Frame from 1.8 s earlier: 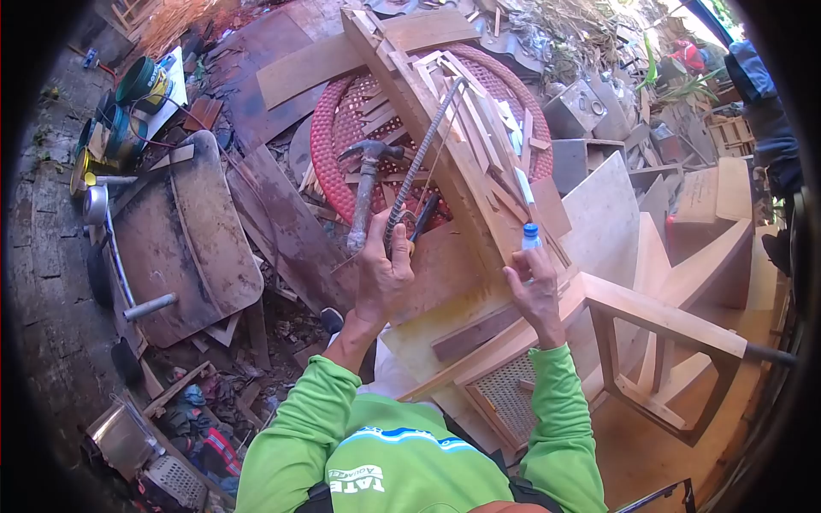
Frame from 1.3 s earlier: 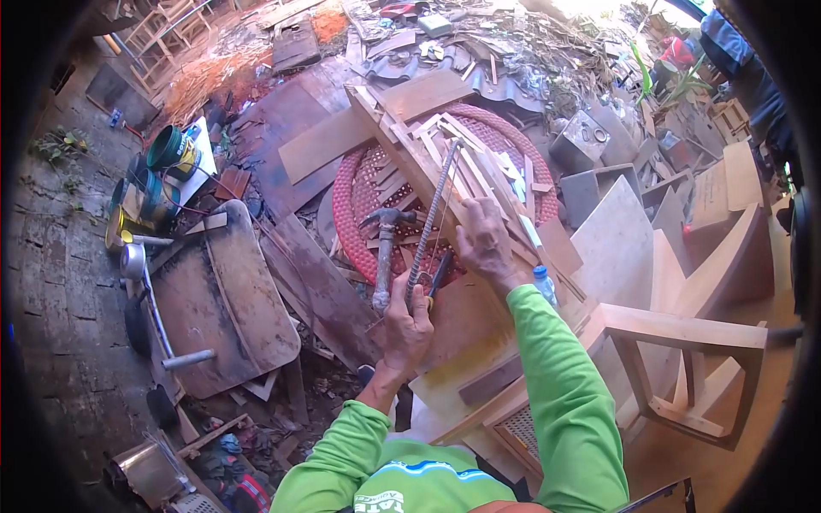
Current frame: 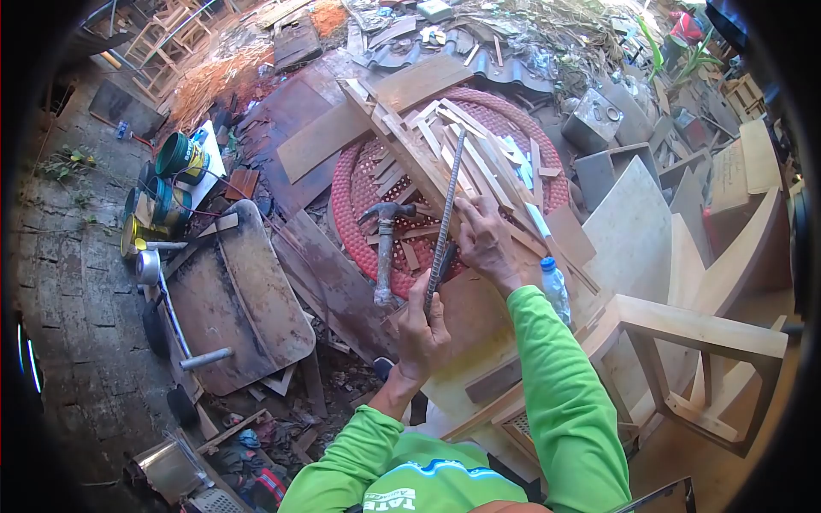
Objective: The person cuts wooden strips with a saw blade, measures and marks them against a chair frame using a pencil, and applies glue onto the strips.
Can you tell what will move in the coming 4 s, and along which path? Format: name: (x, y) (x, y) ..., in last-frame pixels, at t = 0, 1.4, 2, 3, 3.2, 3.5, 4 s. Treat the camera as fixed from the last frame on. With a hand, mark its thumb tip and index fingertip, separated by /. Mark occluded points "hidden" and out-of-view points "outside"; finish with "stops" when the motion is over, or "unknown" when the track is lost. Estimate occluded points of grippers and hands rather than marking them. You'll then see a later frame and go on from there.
hacksaw with rebar frame: (446, 218) (443, 210) (448, 216) (446, 236) (447, 225) (451, 211) (449, 207)
left hand: (434, 294)/(428, 274) (430, 274)/(429, 260) (436, 283)/(433, 269) (432, 311)/(428, 293) (435, 301)/(432, 283) (441, 275)/(436, 254) (440, 276)/(433, 254)

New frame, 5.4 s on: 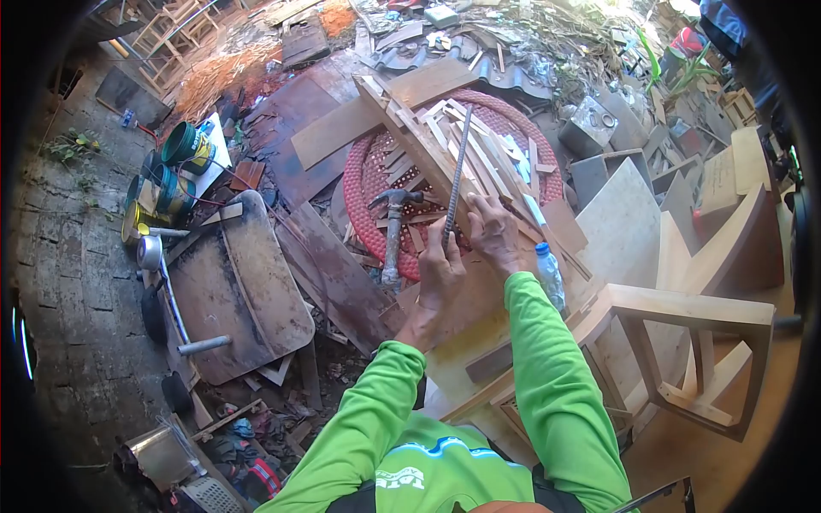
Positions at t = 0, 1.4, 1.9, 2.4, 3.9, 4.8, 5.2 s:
hacksaw with rebar frame: (458, 177) (459, 176) (461, 175) (458, 178) (459, 177) (453, 206) (444, 246)
left hand: (449, 238)/(447, 222) (453, 231)/(452, 220) (449, 231)/(448, 218) (448, 237)/(448, 224) (452, 224)/(451, 214) (444, 264)/(442, 249) (432, 310)/(430, 292)

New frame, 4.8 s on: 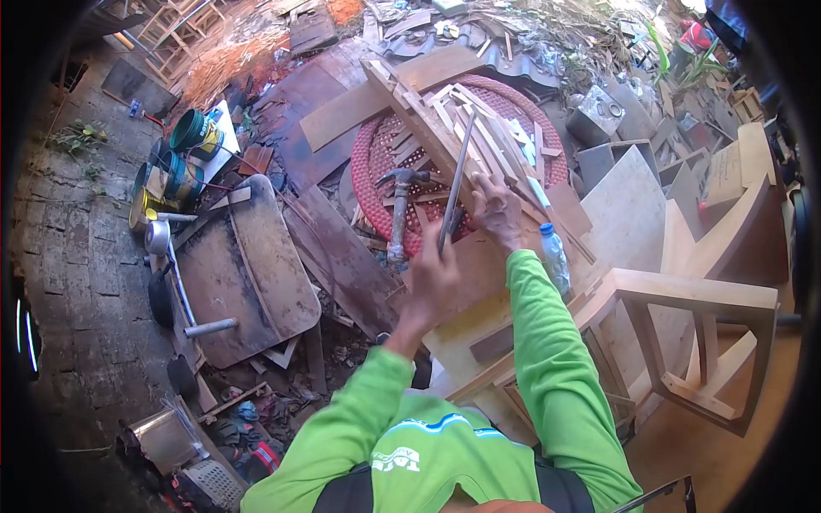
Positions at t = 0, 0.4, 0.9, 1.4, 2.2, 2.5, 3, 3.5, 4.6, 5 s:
hacksaw with rebar frame: (457, 180) (448, 220) (453, 205) (459, 179) (453, 206) (459, 157) (374, 185) (421, 202) stops
short wooden strip: (495, 190) (495, 187) (495, 185) (495, 187) (494, 189) (495, 189) (525, 196) (506, 328) (575, 402) (560, 372)
left hand: (448, 236)/(446, 222) (436, 283)/(434, 265) (441, 276)/(436, 257) (448, 244)/(445, 223) (439, 268)/(437, 252) (450, 217)/(448, 204) (395, 256)/(377, 237) (452, 266)/(444, 236) (532, 407)/(541, 399) (519, 395)/(532, 381)
right hand: (475, 194)/(475, 177) (476, 191)/(475, 173) (475, 191)/(475, 174) (477, 193)/(476, 176) (476, 193)/(474, 175) (475, 192)/(480, 176) (506, 182)/(516, 179) (488, 314)/(491, 298) (544, 407)/(546, 402) (598, 372)/(611, 365)

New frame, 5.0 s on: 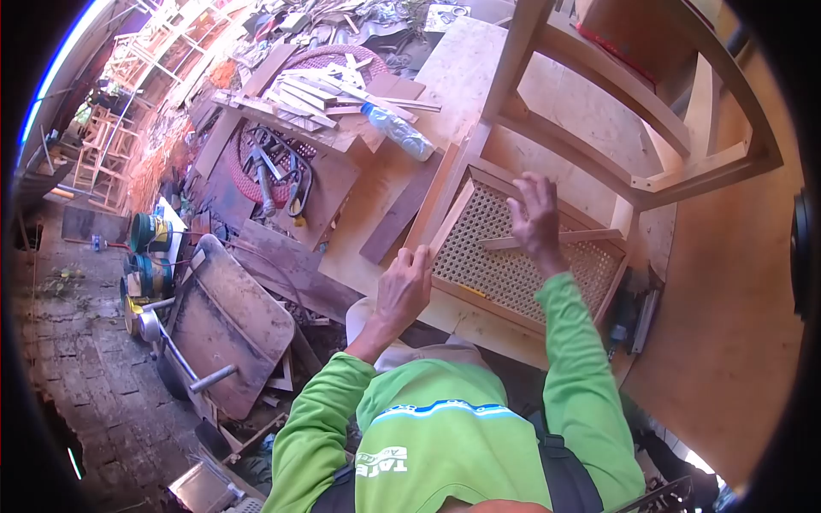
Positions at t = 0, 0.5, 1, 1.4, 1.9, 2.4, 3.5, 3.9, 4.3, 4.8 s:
long thin wooden strip: (425, 218) (425, 218) (425, 218) (425, 218) (425, 218) (425, 218) (425, 218) (425, 218) (418, 230) (391, 223)
left hand: (428, 273)/(426, 248) (435, 262)/(440, 232) (440, 254)/(445, 225) (441, 250)/(441, 224) (437, 255)/(443, 226) (428, 254)/(441, 224) (352, 280)/(341, 277) (311, 281)/(313, 283) (384, 314)/(371, 295) (356, 323)/(365, 321)
right hand: (511, 201)/(516, 181) (511, 196)/(515, 184) (513, 193)/(518, 183) (456, 288)/(457, 282) (445, 294)/(447, 283) (444, 293)/(445, 282) (536, 257)/(539, 257) (460, 216)/(453, 206) (499, 249)/(495, 244) (480, 260)/(476, 259)

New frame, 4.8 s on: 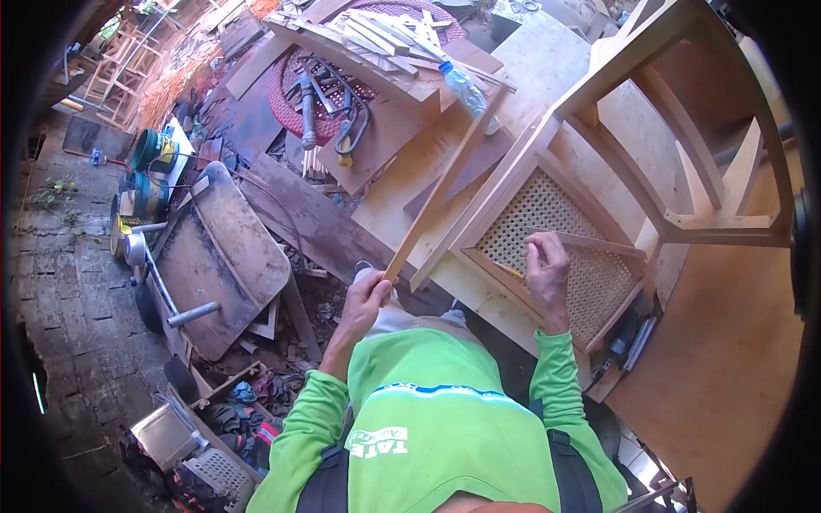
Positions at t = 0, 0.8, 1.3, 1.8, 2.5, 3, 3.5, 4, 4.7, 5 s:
long thin wooden strip: (444, 186) (573, 199) (556, 209) (526, 224) (516, 224) (557, 213) (605, 347) (575, 355) (599, 393) (569, 365)
long thin wooden strip: (472, 214) (482, 187) (474, 191) (473, 176) (480, 175) stops
left hand: (387, 282)/(396, 281) (423, 269)/(423, 251) (424, 252)/(434, 253) (405, 234)/(408, 232) (547, 410)/(587, 402) (583, 399)/(610, 393) (561, 295)/(574, 283) (561, 318)/(572, 314) (568, 351)/(577, 346) (595, 338)/(613, 334)
right hand: (532, 245)/(529, 243) (568, 246)/(550, 229) (558, 246)/(542, 227) (535, 240)/(515, 227) (514, 242)/(510, 232) (530, 258)/(534, 238) (582, 320)/(592, 314) (561, 403)/(564, 399) (613, 403)/(642, 397) (557, 415)/(570, 410)

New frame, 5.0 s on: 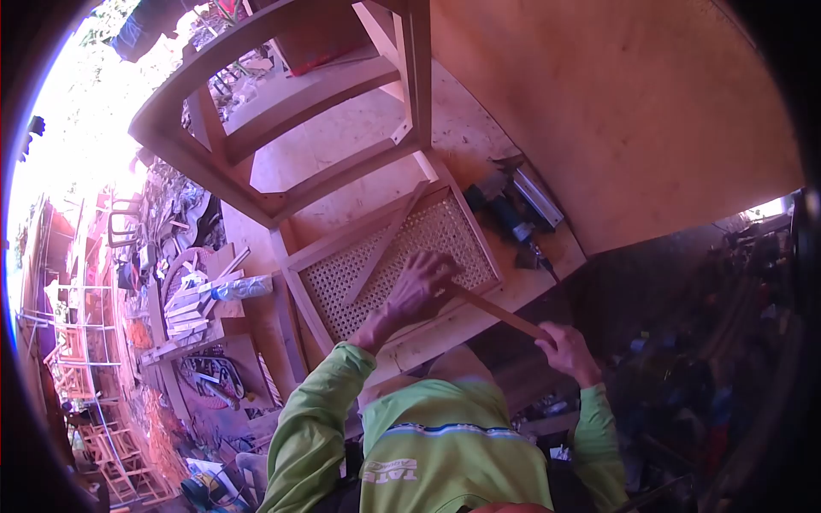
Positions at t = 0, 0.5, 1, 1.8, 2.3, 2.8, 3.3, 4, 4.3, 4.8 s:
long thin wooden strip: (494, 310) (506, 263) (479, 237) (477, 240) (474, 236) (470, 231) (468, 228) (466, 230) (470, 226) (470, 223)
left hand: (456, 291)/(461, 270) (412, 214)/(407, 191) (409, 211)/(407, 193) (406, 213)/(408, 194) (411, 212)/(409, 195) (409, 212)/(408, 194) (412, 211)/(408, 192) (378, 328)/(379, 322) (377, 326)/(379, 319) (389, 317)/(389, 311)
right hand: (539, 344)/(542, 327) (547, 328)/(548, 311) (522, 308)/(527, 293) (516, 314)/(519, 298) (514, 317)/(516, 295) (507, 311)/(509, 286) stops

